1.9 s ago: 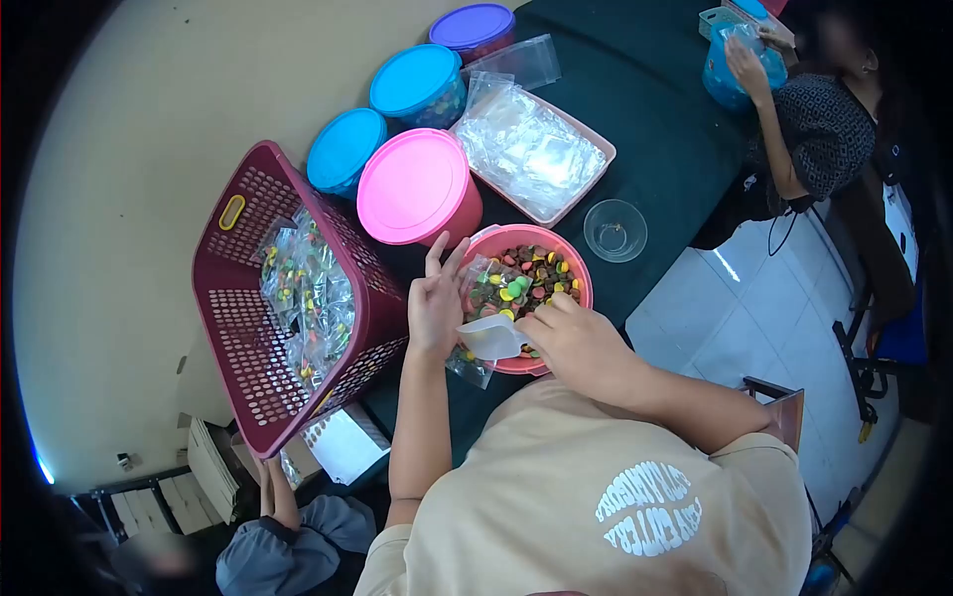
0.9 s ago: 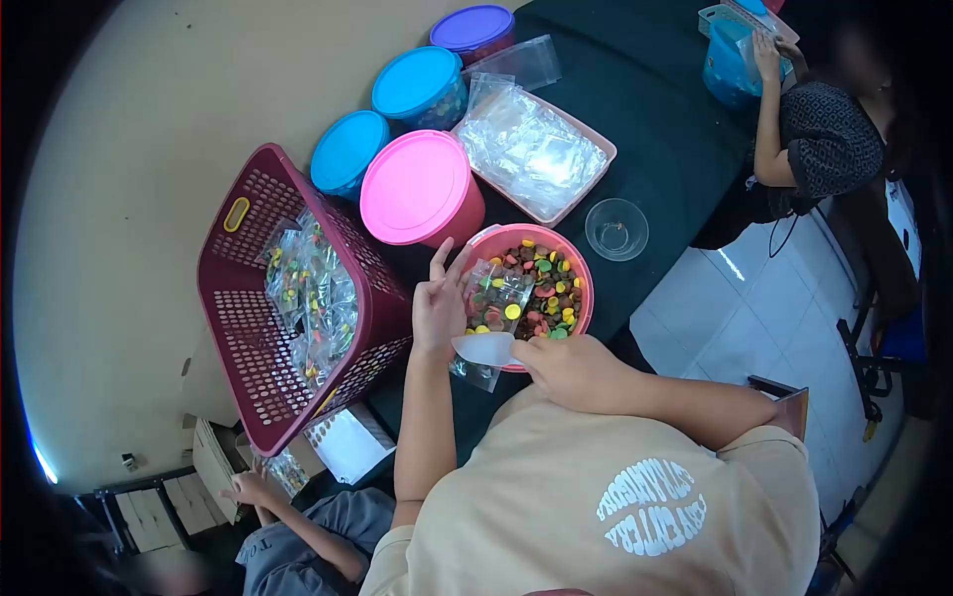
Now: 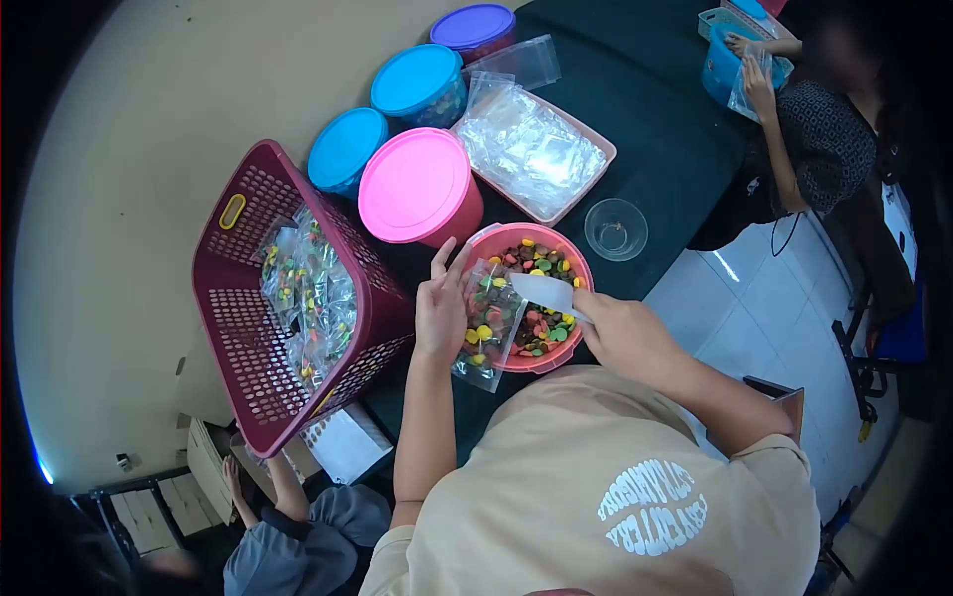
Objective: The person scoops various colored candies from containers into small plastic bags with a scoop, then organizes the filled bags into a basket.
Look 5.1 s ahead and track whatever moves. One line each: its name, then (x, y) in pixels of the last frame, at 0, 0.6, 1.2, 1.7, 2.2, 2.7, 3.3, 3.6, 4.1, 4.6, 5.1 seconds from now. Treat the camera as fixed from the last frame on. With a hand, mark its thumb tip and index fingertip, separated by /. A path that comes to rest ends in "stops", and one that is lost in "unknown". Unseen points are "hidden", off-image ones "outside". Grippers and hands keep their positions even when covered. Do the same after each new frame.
translucent plastic scoop: (546, 294) (544, 235) (495, 261) (532, 249) (511, 334) (517, 297) (433, 321) (495, 274) (493, 247) (610, 196) (612, 223)
clear zip bag of candies: (490, 326) (495, 328) (512, 331) (452, 361) (460, 362) (458, 357) (473, 360) (500, 358) (467, 375) (495, 412) (466, 388)
left hand: (441, 275)/(455, 239) (453, 297)/(456, 241) (545, 363)/(490, 292) (474, 377)/(430, 328) (481, 367)/(443, 332) (474, 373)/(439, 328) (494, 346)/(476, 294) (521, 301)/(504, 273) (473, 355)/(411, 356) (460, 422)/(432, 413) (453, 376)/(408, 369)
right hand: (584, 325)/(579, 305) (535, 296)/(557, 264) (521, 312)/(521, 281) (556, 275)/(558, 260) (537, 331)/(537, 322) (537, 277)/(545, 279) (447, 288)/(434, 283) (491, 243)/(491, 233) (512, 220)/(511, 216) (610, 171)/(609, 169) (503, 194)/(480, 177)

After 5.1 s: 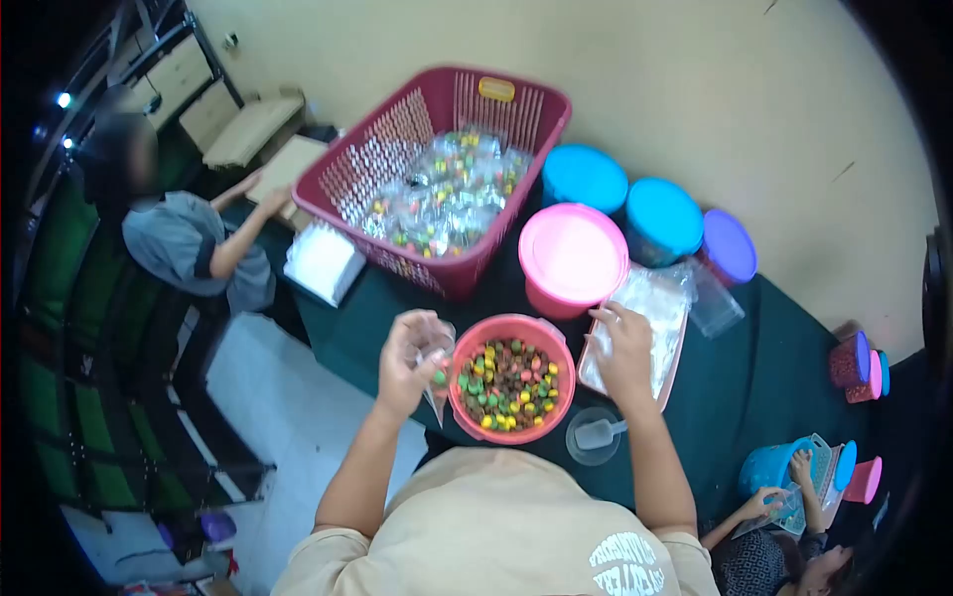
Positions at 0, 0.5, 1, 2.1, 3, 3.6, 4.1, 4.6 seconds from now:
clear zip bag of candies: (435, 370) (311, 311) (323, 208) (428, 165) (432, 171) (423, 163) (420, 156) (425, 162)
round pink lid: (573, 253) (524, 361) (501, 377) (514, 377) stops
left hand: (442, 357)/(431, 317) (297, 284)/(308, 240) (321, 165)/(344, 142) (430, 141)/(432, 139) (430, 145)/(434, 149) (424, 140)/(428, 141) (421, 137)/(425, 140) (429, 144)/(434, 144)
right hand: (592, 341)/(600, 317) (507, 425)/(512, 417) (470, 419)/(487, 420) (432, 162)/(446, 158) (439, 149)/(454, 145) (442, 146)/(448, 150) (430, 145)/(438, 145) (435, 149)/(443, 149)

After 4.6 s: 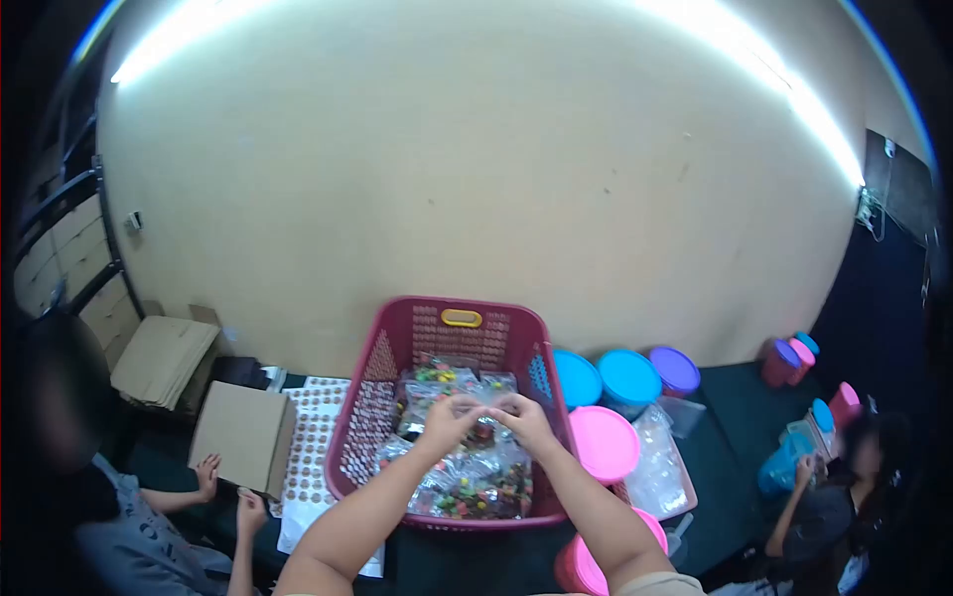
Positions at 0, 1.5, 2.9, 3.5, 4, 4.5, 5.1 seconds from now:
clear zip bag of candies: (481, 428) (484, 427) (484, 432) (477, 450) (481, 445) (481, 428) (495, 432)
left hand: (486, 410)/(481, 406) (469, 394)/(459, 391) (480, 410)/(478, 409) (469, 411)/(460, 411) (463, 402)/(451, 406) (483, 435)/(478, 416) (486, 426)/(483, 427)
right hand: (489, 413)/(490, 409) (512, 400)/(522, 410) (482, 415)/(483, 413) (489, 406)/(492, 410) (503, 396)/(503, 402) (494, 408)/(505, 384) (511, 395)/(519, 402)

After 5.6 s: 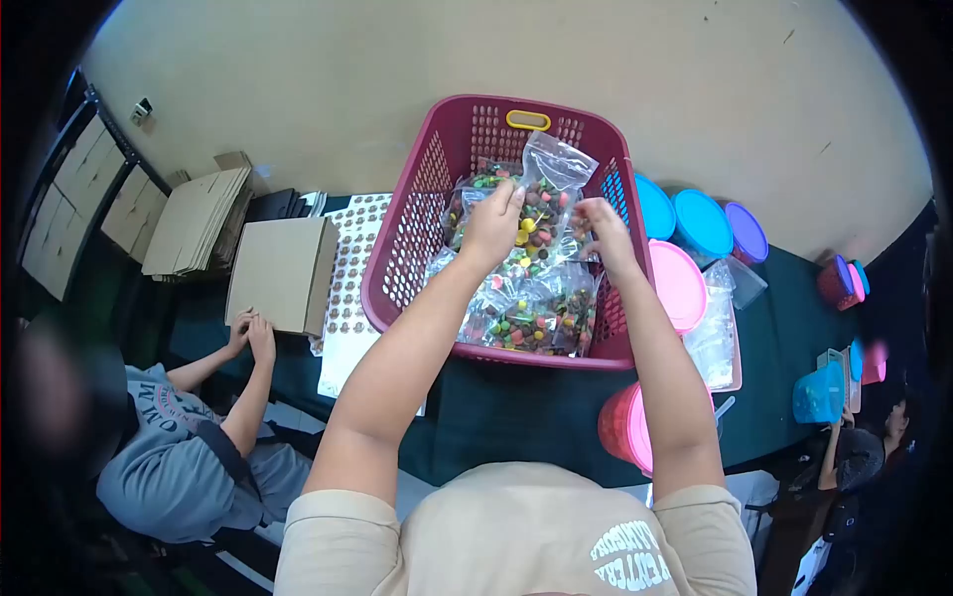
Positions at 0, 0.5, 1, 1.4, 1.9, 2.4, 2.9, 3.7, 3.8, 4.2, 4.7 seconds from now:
clear zip bag of candies: (546, 197) (559, 213) (560, 227) (553, 215) (566, 192) (561, 176) (567, 172) (551, 213) (551, 211) (551, 212) (553, 284)
left hand: (520, 189)/(520, 196) (559, 240)/(546, 204) (565, 228)/(558, 212) (562, 215)/(557, 211) (559, 234)/(551, 214) (555, 214)/(542, 199) (550, 211)/(541, 202) (549, 208)/(541, 198) (555, 220)/(546, 205) (555, 220)/(546, 204) (514, 199)/(468, 172)
right hand: (583, 202)/(574, 208) (561, 224)/(557, 219) (567, 221)/(558, 217) (563, 218)/(559, 216) (576, 208)/(574, 208) (561, 219)/(560, 218) (566, 218)/(562, 210) (562, 219)/(565, 221) (563, 220)/(563, 220) (568, 214)/(568, 210) (565, 215)/(592, 204)

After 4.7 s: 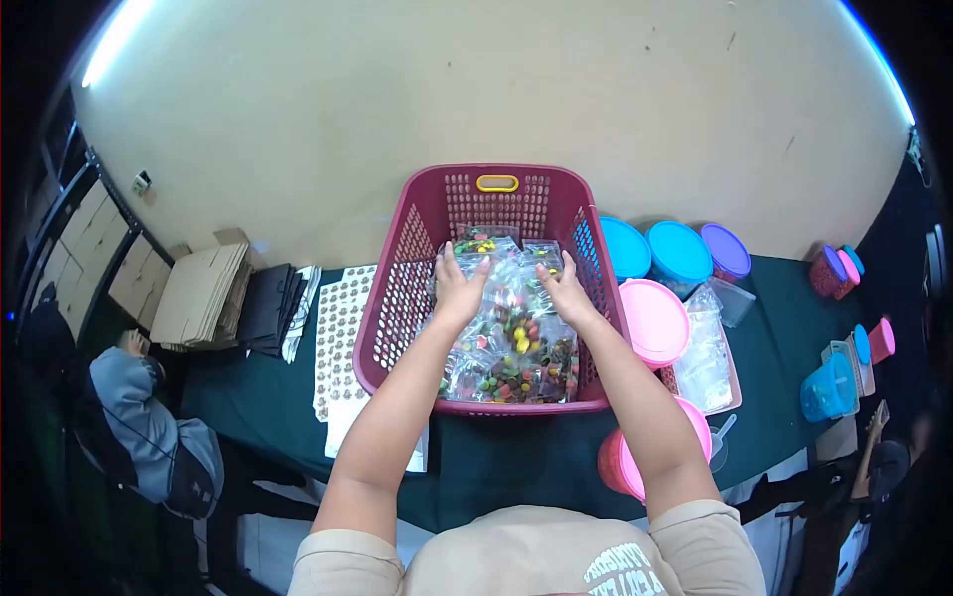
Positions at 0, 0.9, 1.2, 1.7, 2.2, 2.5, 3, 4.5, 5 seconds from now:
round pink lid: (666, 448) (666, 448) (666, 448) (666, 448) (666, 448) (666, 448) (666, 448) (663, 449) (686, 341)
clear zip bag: hidden hidden hidden (701, 372) (710, 370) (744, 422) (756, 446) (677, 503) (595, 493)
left hand: (485, 262)/(441, 241) (512, 280)/(521, 272) (623, 463)/(642, 457) (673, 498)/(679, 490) (710, 471)/(712, 461) (754, 460)/(732, 428) (745, 463)/(756, 427) (681, 497)/(669, 483) (611, 498)/(581, 472)
right hand: (534, 270)/(561, 256) (719, 434)/(730, 423) (705, 391)/(719, 373) (691, 404)/(705, 367) (724, 373)/(731, 366) (746, 412)/(739, 404) (765, 467)/(739, 460) (695, 486)/(694, 479) (692, 382)/(697, 374)

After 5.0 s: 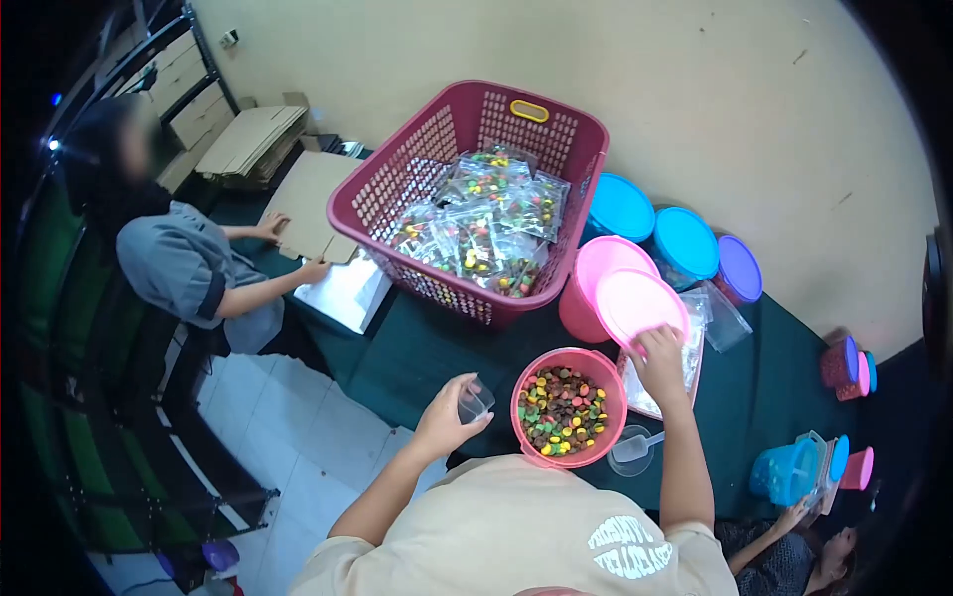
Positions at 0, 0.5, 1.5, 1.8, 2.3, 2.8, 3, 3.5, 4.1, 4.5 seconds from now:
translucent plastic scoop: (634, 447) (634, 450) (636, 436) (591, 420) (584, 435) (598, 421) (604, 431) (615, 460) (627, 469) (622, 476)
round pink lid: (642, 311) (603, 274) stops
clear zip bag: (474, 402) (507, 391) (544, 438) (559, 445) (548, 436) (537, 429) (568, 440) (615, 467) (636, 478) (627, 485)
left hand: (489, 419)/(473, 376) (531, 400)/(508, 363) (562, 435)/(539, 400) (578, 453)/(554, 408) (568, 442)/(543, 397) (547, 439)/(531, 396) (568, 453)/(576, 406) (610, 472)/(626, 440) (631, 499)/(641, 466) (621, 498)/(633, 473)
right hand: (628, 353)/(635, 346) (642, 442)/(662, 421) (656, 449)/(664, 442) (606, 438)/(612, 432) (610, 441)/(608, 449) (632, 425)/(626, 426) (640, 431)/(633, 429) (633, 461)/(629, 443) (657, 474)/(654, 462) (655, 486)/(649, 478)

